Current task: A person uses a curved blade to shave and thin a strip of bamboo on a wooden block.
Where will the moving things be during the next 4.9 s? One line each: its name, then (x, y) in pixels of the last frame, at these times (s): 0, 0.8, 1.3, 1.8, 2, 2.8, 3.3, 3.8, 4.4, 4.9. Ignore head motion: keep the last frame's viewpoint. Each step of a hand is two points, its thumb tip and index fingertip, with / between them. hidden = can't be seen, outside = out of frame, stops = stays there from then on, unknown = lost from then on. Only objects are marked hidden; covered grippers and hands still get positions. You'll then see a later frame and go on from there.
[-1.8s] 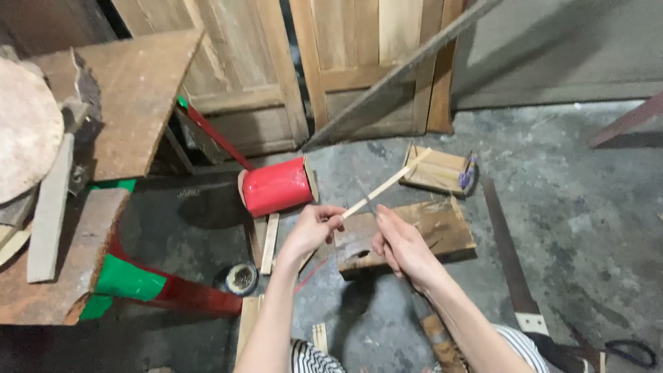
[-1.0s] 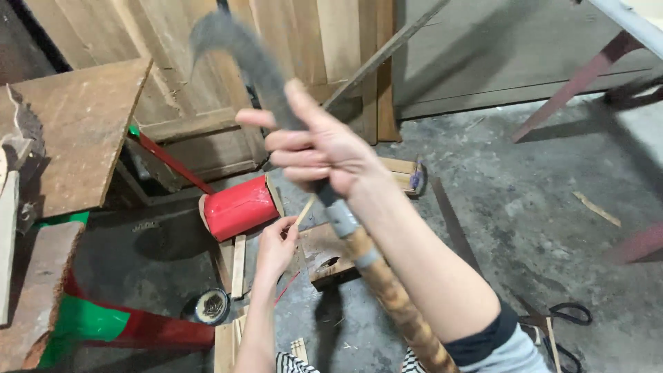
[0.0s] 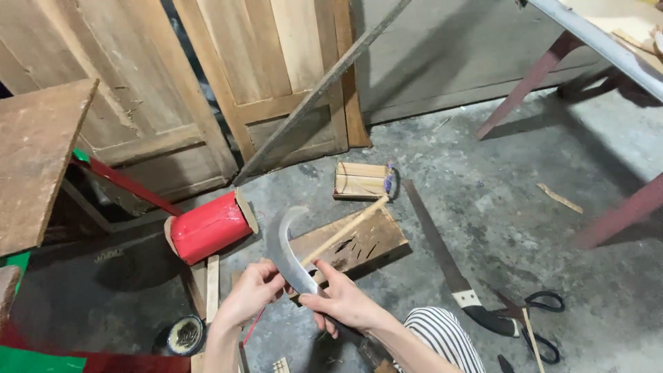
curved billhook knife with wooden handle: (302, 283) (300, 266) (310, 254) (322, 252) (301, 265) (332, 251) (335, 252) (331, 250) (314, 265) (327, 254)
thin bamboo strip: (331, 241) (311, 247) (312, 246) (312, 249) (323, 248) (314, 247) (312, 247) (310, 246) (332, 252) (313, 245)
left hand: (286, 276)/(290, 289) (263, 279)/(273, 290) (260, 276)/(273, 289) (264, 274)/(257, 292) (277, 275)/(280, 288) (271, 278)/(276, 287) (271, 277)/(273, 288) (267, 278)/(273, 287) (287, 280)/(292, 289) (275, 274)/(279, 282)
right hand: (301, 298)/(313, 262) (302, 283)/(309, 237) (308, 269)/(319, 224) (319, 271)/(332, 221) (304, 285)/(316, 237) (334, 261)/(345, 227) (337, 260)/(345, 229) (334, 261)/(336, 230) (314, 279)/(312, 258) (326, 265)/(330, 235)

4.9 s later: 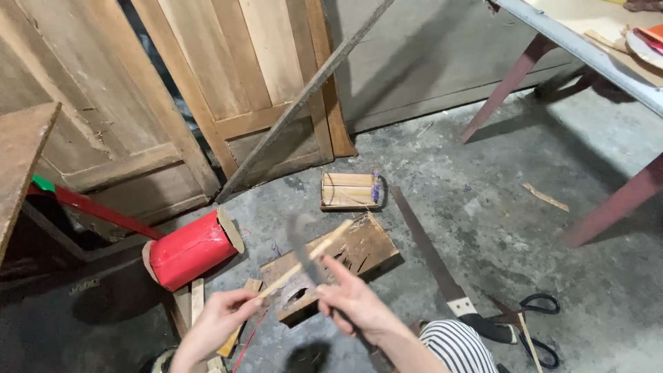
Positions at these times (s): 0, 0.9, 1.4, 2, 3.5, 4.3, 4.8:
curved billhook knife with wooden handle: (315, 277) (304, 288) (330, 271) (331, 269) (322, 279) (301, 307) (346, 263)
thin bamboo strip: (300, 265) (317, 267) (296, 266) (293, 270) (286, 274) (334, 279) (288, 288)
left hand: (261, 300)/(267, 308) (274, 302)/(275, 316) (255, 305)/(261, 313) (248, 309)/(254, 317) (248, 311)/(252, 321) (278, 315)/(284, 321) (244, 321)/(245, 332)
right hand: (315, 289)/(318, 255) (303, 305)/(305, 272) (328, 284)/(334, 245) (330, 284)/(332, 244) (320, 301)/(328, 259) (299, 321)/(304, 271) (346, 278)/(340, 237)

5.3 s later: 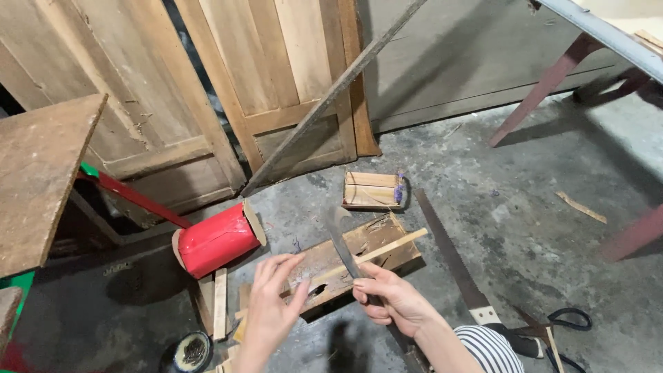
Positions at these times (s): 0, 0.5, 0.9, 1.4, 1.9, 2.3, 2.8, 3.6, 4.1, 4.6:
curved billhook knife with wooden handle: (354, 271) (354, 270) (353, 276) (348, 278) (346, 281) (324, 307) (351, 281) (344, 285) (364, 272) (357, 276)
thin bamboo strip: (334, 273) (317, 275) (265, 265) (275, 295) (360, 276) (378, 257) (361, 249) (317, 293) (281, 293) (287, 297)
left hand: (308, 280)/(304, 255) (344, 283)/(351, 273) (291, 257)/(309, 267) (290, 293)/(296, 308) (301, 308)/(305, 322) (311, 300)/(325, 310) (291, 297)/(300, 311) (330, 284)/(334, 288) (302, 277)/(307, 286) (306, 285)/(311, 292)
right hand: (352, 281)/(342, 267) (359, 282)/(340, 258) (356, 286)/(337, 268) (356, 297)/(330, 278) (349, 297)/(333, 274) (325, 320)/(322, 273) (349, 294)/(348, 248) (343, 297)/(331, 271) (366, 282)/(362, 249) (357, 288)/(351, 248)

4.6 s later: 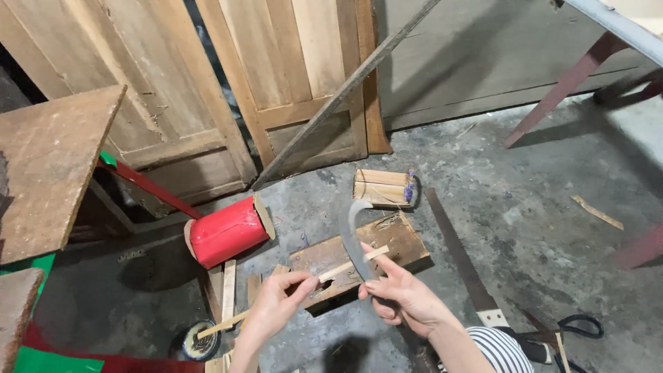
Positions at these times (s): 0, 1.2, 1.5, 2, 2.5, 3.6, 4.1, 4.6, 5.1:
curved billhook knife with wooden handle: (367, 273) (353, 282) (378, 267) (376, 267) (381, 256) (327, 258) (361, 233) (348, 243) (325, 263)
thin bamboo strip: (296, 290) (305, 288) (287, 284) (275, 291) (264, 285) (359, 217) (336, 233) (329, 235) (299, 251)
left hand: (316, 279)/(320, 287) (331, 274)/(332, 280) (297, 275)/(300, 292) (300, 274)/(305, 288) (284, 266)/(290, 276) (307, 255)/(320, 255) (285, 266)/(295, 273) (280, 262)/(287, 270) (313, 252)/(313, 255)
right hand: (366, 284)/(361, 245) (350, 298)/(350, 249) (377, 284)/(376, 242) (374, 280)/(371, 241) (379, 269)/(376, 231) (326, 272)/(332, 233) (360, 244)/(363, 205) (345, 254)/(348, 213) (322, 278)/(332, 231)

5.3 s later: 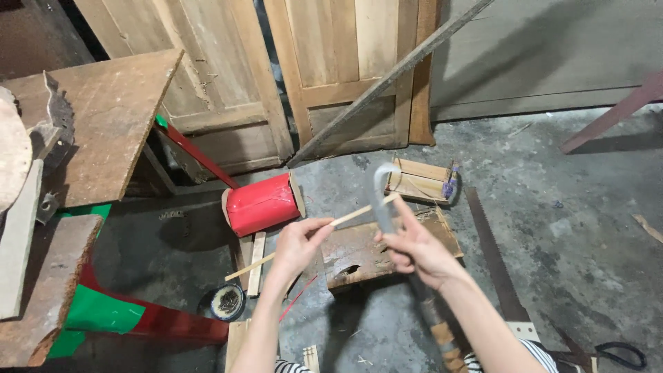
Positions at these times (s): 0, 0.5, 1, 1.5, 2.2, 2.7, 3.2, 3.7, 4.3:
curved billhook knife with wooden handle: (386, 226) (355, 251) (369, 241) (388, 229) (399, 225) (382, 237) (392, 234) (410, 226) (367, 252)
thin bamboo strip: (315, 232) (328, 237) (315, 238) (321, 239) (309, 245) (306, 246) (306, 245) (295, 248) (321, 241)
left hand: (331, 229)/(334, 222) (345, 237)/(344, 237) (335, 231)/(337, 230) (340, 233)/(343, 232) (327, 239)/(332, 236) (326, 237)/(333, 235) (329, 239)/(333, 238) (318, 239)/(324, 237) (344, 233)/(345, 232)
right hand: (383, 236)/(395, 193) (350, 264)/(362, 221) (366, 252)/(371, 216) (384, 240)/(383, 207) (395, 236)/(394, 201) (379, 250)/(389, 205) (384, 244)/(398, 202) (403, 238)/(416, 197) (362, 266)/(371, 214)

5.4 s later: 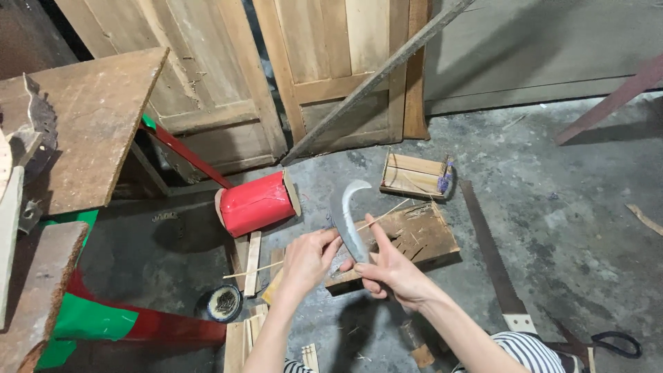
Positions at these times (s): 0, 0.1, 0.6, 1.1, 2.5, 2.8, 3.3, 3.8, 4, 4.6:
curved billhook knife with wooden handle: (359, 254) (367, 249) (388, 235) (411, 221) (363, 251) (355, 262) (384, 237) (402, 229) (400, 228) (373, 247)
thin bamboo strip: (320, 245) (318, 246) (318, 247) (298, 249) (395, 200) (398, 193) (396, 206) (380, 223) (373, 207) (414, 209)
left hand: (340, 241)/(342, 248) (337, 238)/(346, 235) (332, 244)/(337, 248) (321, 243)/(328, 241) (333, 240)/(342, 244) (347, 243)/(361, 236) (333, 245)/(340, 245) (311, 252)/(320, 250) (311, 242)/(321, 235) (335, 239)/(348, 237)
right hand: (355, 269)/(368, 217) (362, 262)/(375, 210) (383, 251)/(394, 203) (403, 234)/(414, 194) (361, 267)/(366, 218) (351, 275)/(356, 222) (382, 251)/(391, 207) (397, 240)/(405, 201) (397, 240)/(404, 204) (370, 261)/(377, 210)

